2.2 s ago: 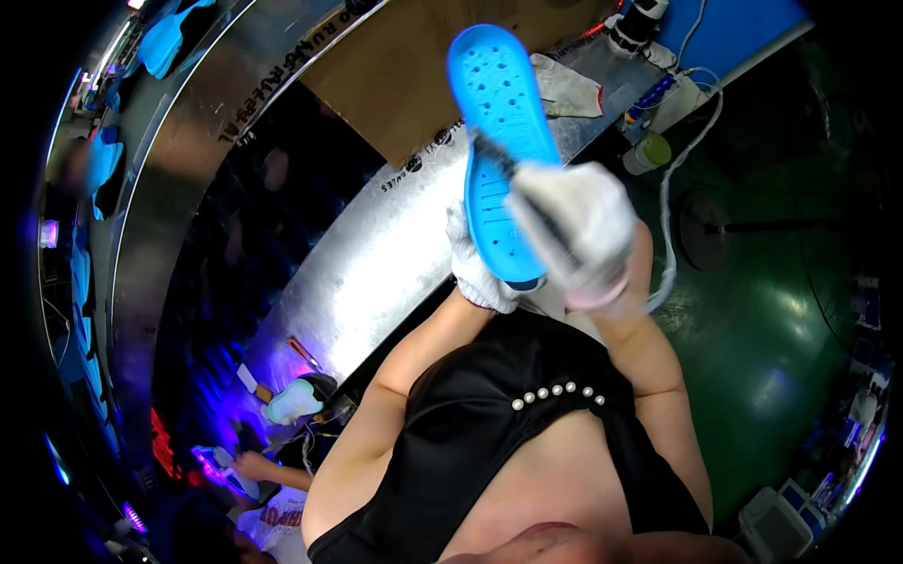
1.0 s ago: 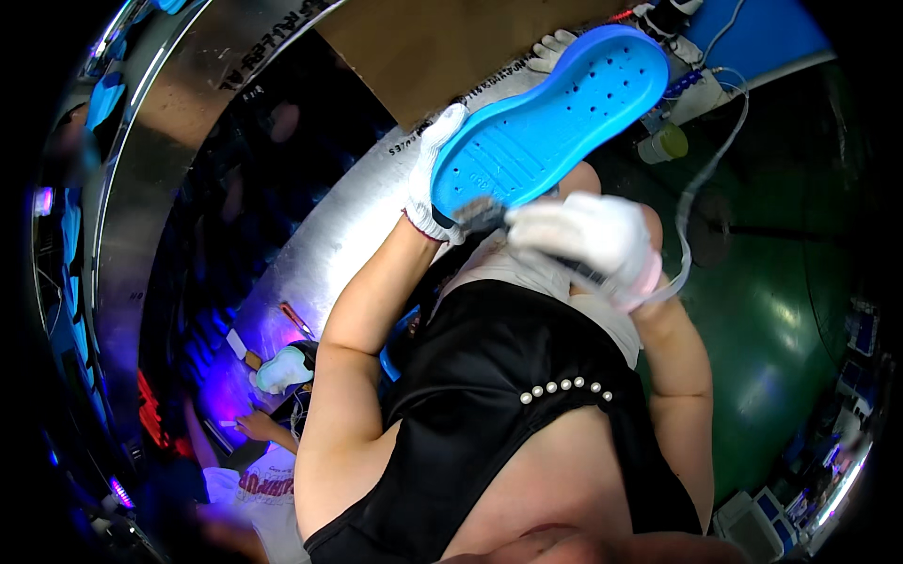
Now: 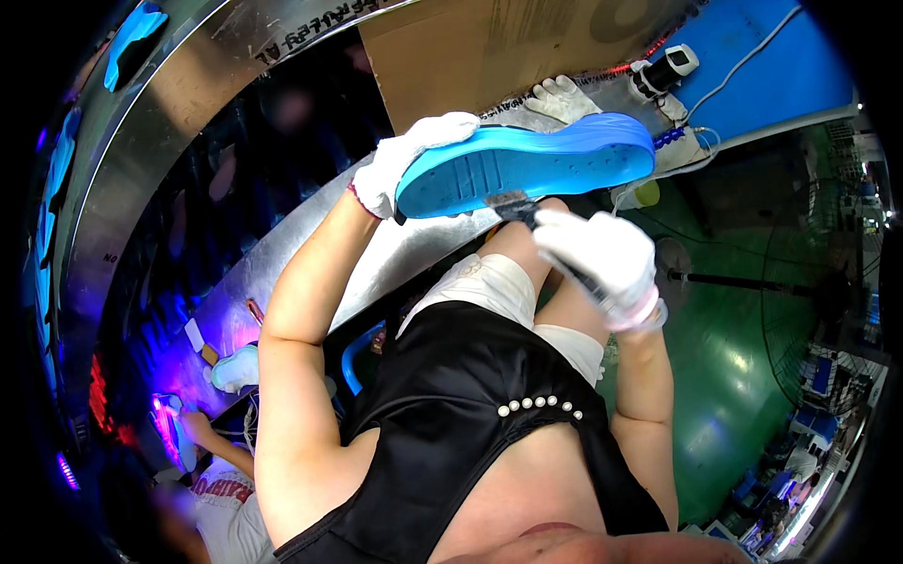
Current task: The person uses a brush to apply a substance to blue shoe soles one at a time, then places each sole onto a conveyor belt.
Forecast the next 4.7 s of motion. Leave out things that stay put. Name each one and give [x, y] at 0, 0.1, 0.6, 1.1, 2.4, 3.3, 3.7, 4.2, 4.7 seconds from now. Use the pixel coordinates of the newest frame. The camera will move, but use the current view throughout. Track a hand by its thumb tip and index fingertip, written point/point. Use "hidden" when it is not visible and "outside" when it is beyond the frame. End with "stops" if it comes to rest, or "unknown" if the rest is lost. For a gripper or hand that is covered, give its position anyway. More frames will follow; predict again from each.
black brush with feed tube: [562, 254] [556, 266] [532, 275] [551, 273] [578, 253] [576, 253] [565, 224] [599, 204] [589, 192]
blue shoe sole: [525, 166] [525, 166] [538, 158] [528, 148] [496, 155] hidden outside stops
blue shoe sole: hidden hidden hidden hidden hidden hidden [53, 187] [204, 151] [446, 192]
left hand: [463, 117]/[478, 135] [464, 117]/[477, 135] [468, 103]/[479, 117] [453, 107]/[478, 123] [419, 103]/[456, 121] unknown
right hand: [557, 252]/[550, 235] [553, 269]/[543, 253] [520, 279]/[516, 259] [546, 272]/[540, 259] [563, 262]/[563, 240] [572, 287]/[583, 240] [561, 228]/[560, 209] [591, 205]/[595, 195] [593, 190]/[590, 184]

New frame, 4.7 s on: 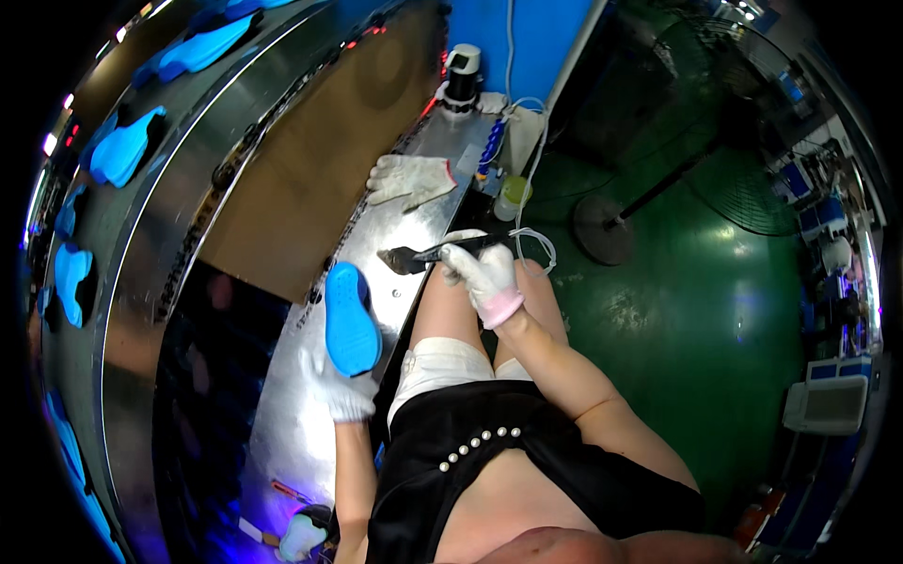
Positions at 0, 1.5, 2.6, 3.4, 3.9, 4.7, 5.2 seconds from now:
black brush with feed tube: [444, 252] [404, 388] [420, 388] [410, 372] [436, 330] [370, 311] [415, 344]
blue shoe sole: [351, 321] [350, 285] [393, 310] [371, 296] [357, 296] [348, 247] [64, 325]
left hand: [301, 350]/[343, 321] [300, 322]/[368, 273] [346, 307]/[355, 273] [328, 325]/[323, 278] [325, 344]/[314, 285] [273, 282]/[337, 238] [78, 420]/[78, 313]
right hand: [445, 250]/[442, 245] [390, 382]/[383, 367] [427, 385]/[398, 382] [420, 378]/[397, 369] [437, 342]/[421, 332] [366, 314]/[347, 306] [408, 360]/[406, 340]

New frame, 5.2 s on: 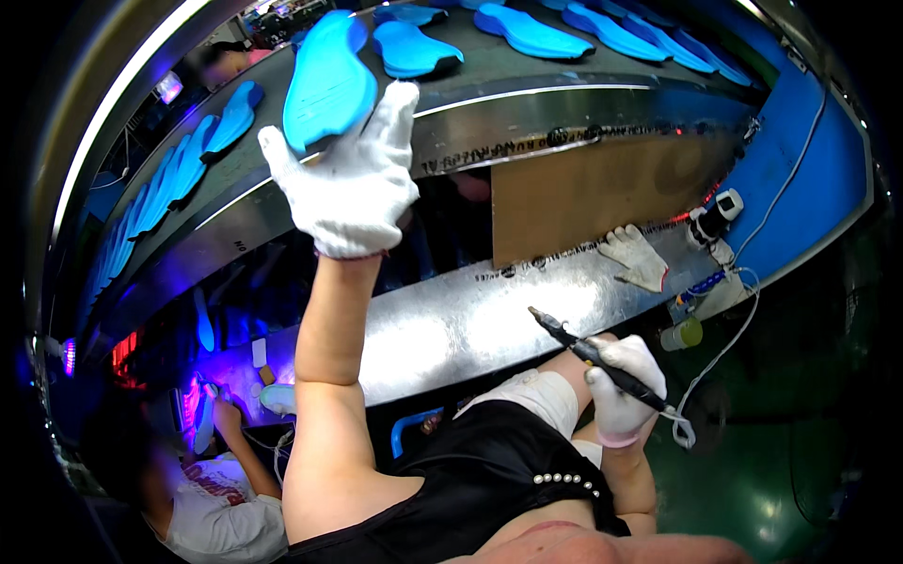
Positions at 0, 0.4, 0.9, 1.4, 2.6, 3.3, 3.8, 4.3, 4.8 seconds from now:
black brush with feed tube: [600, 362] [615, 343] [623, 323] [635, 326] [607, 332] [547, 400] [554, 399] [578, 385] [605, 370]
blue shoe sole: [233, 118] [230, 119] [271, 160] [529, 316] [551, 304] [574, 307] [580, 338] [569, 322] [554, 305]
left hand: [279, 139]/[395, 90] [228, 122]/[227, 93] [286, 203]/[271, 189] [514, 370]/[509, 357] [518, 294]/[572, 300] [548, 270]/[593, 307] [562, 300]/[582, 304] [543, 306]/[576, 288] [521, 289]/[551, 270]
right hand: [582, 369]/[599, 355] [609, 354]/[620, 335] [622, 326]/[624, 314] [641, 325]/[641, 319] [583, 341]/[592, 317] [551, 404]/[540, 390] [558, 412]/[549, 392] [576, 398]/[572, 380] [602, 376]/[597, 357]

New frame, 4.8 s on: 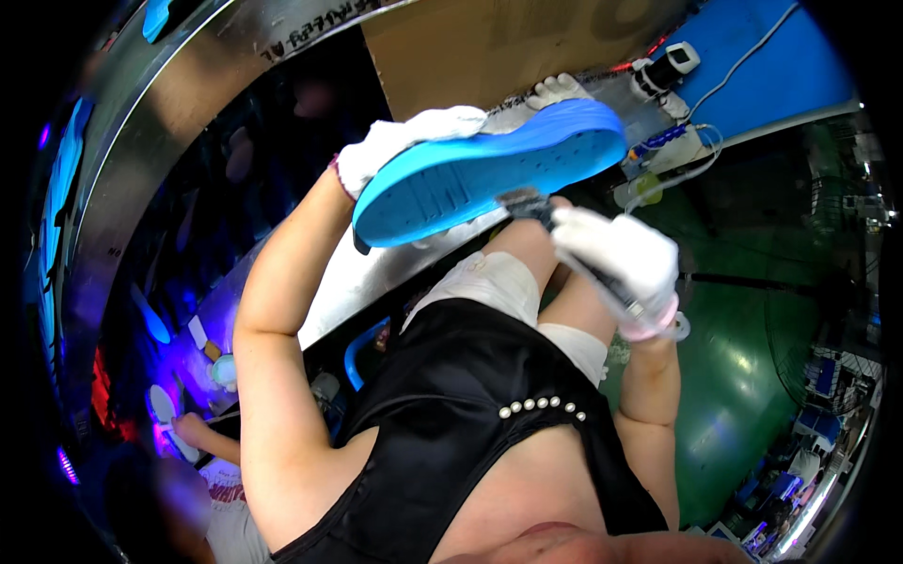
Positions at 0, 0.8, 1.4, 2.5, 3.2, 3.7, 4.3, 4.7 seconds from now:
black brush with feed tube: [576, 250] [599, 251] [591, 212] [566, 199] [576, 180] [510, 259] [515, 279] [514, 286]
blue shoe sole: [490, 173] [206, 64] outside stops
blue shoe sole: hidden hidden [63, 175] [479, 181] [511, 165] [487, 147] [529, 195] [524, 206]
left hand: [444, 161]/[479, 132] [91, 106]/outside [86, 176]/[77, 176] [431, 183]/[497, 198] [440, 194]/[513, 185] [451, 176]/[505, 166] [478, 136]/[529, 162] [498, 152]/[520, 168]
right hand: [573, 258]/[562, 234] [575, 266]/[595, 244] [585, 222]/[590, 201] [561, 196]/[566, 193] [557, 179]/[568, 162] [490, 255]/[499, 236] [496, 283]/[488, 264] [517, 301]/[498, 280]

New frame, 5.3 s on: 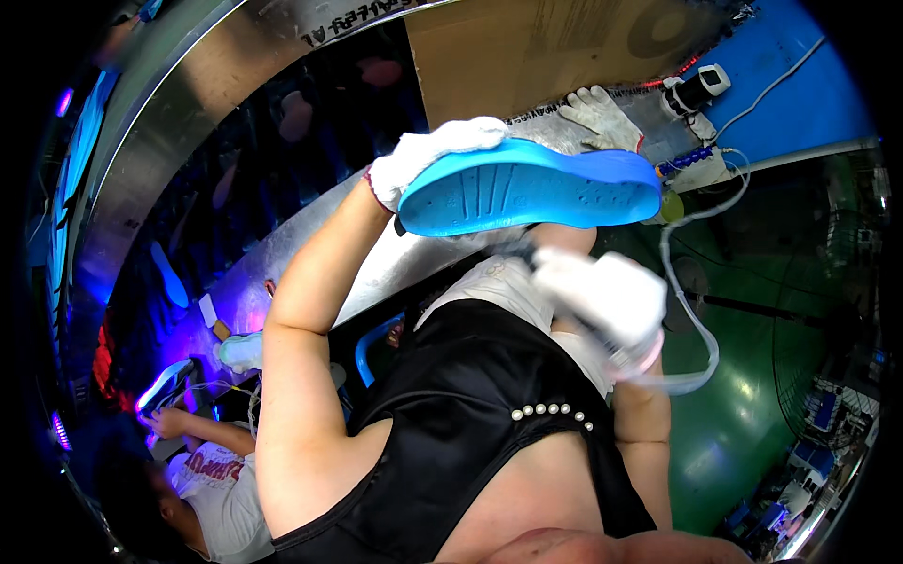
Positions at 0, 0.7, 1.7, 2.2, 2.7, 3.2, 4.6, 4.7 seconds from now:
black brush with feed tube: [567, 289] [588, 276] [582, 245] [611, 215] [558, 182] [541, 240] [523, 301] [530, 291]
blue shoe sole: [528, 189] [499, 155] [180, 0] stops
blue shoe sole: hidden hidden [64, 152] [215, 110] [496, 193] [501, 186] [550, 211] [549, 208]
left hand: [473, 154]/[503, 136] [426, 92]/[460, 116] unknown
right hand: [558, 288]/[552, 268] [585, 286]/[587, 270] [563, 259]/[578, 232] [601, 220]/[610, 203] [552, 178]/[554, 187] [515, 244]/[522, 231] [526, 294]/[514, 279] [532, 292]/[517, 273]

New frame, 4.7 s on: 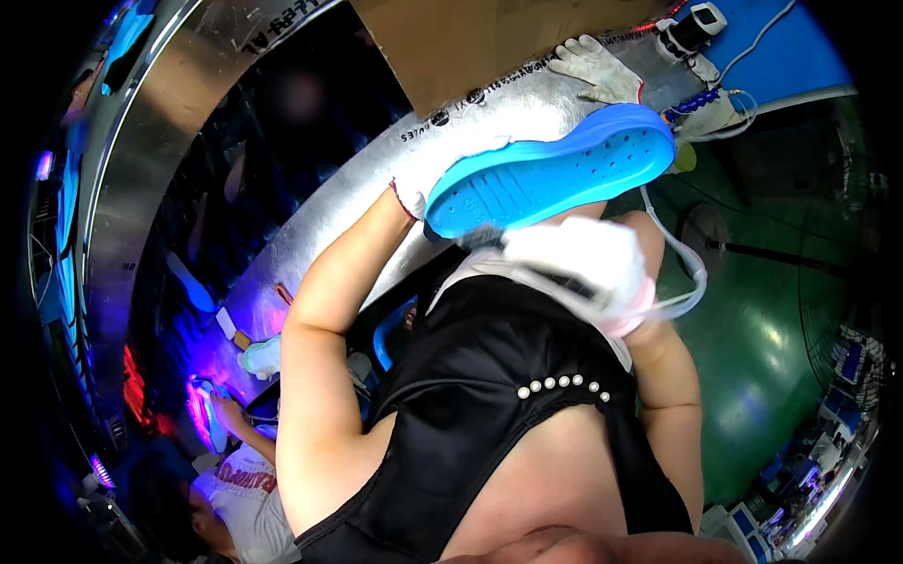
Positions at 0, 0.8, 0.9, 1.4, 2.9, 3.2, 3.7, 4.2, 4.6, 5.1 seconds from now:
black brush with feed tube: [536, 268] [578, 234] [570, 255] [598, 240] [585, 206] [585, 197] [570, 197] [531, 146] [531, 138] [620, 125]
blue shoe sole: [550, 172] [525, 151] [521, 152] [511, 133] outside outside outside outside outside hidden
left hand: [506, 131]/[549, 142] [461, 149]/[498, 119] [460, 149]/[493, 116] [443, 132]/[462, 86] [78, 192]/[77, 191] [91, 173]/[79, 163] unknown
right hand: [539, 268]/[519, 252] [582, 236]/[567, 217] [576, 250]/[559, 234] [601, 235]/[582, 213] [575, 222]/[589, 191] [575, 216]/[587, 186] [558, 210]/[561, 180] [521, 159]/[523, 137] [520, 146]/[523, 127] [613, 132]/[617, 116]

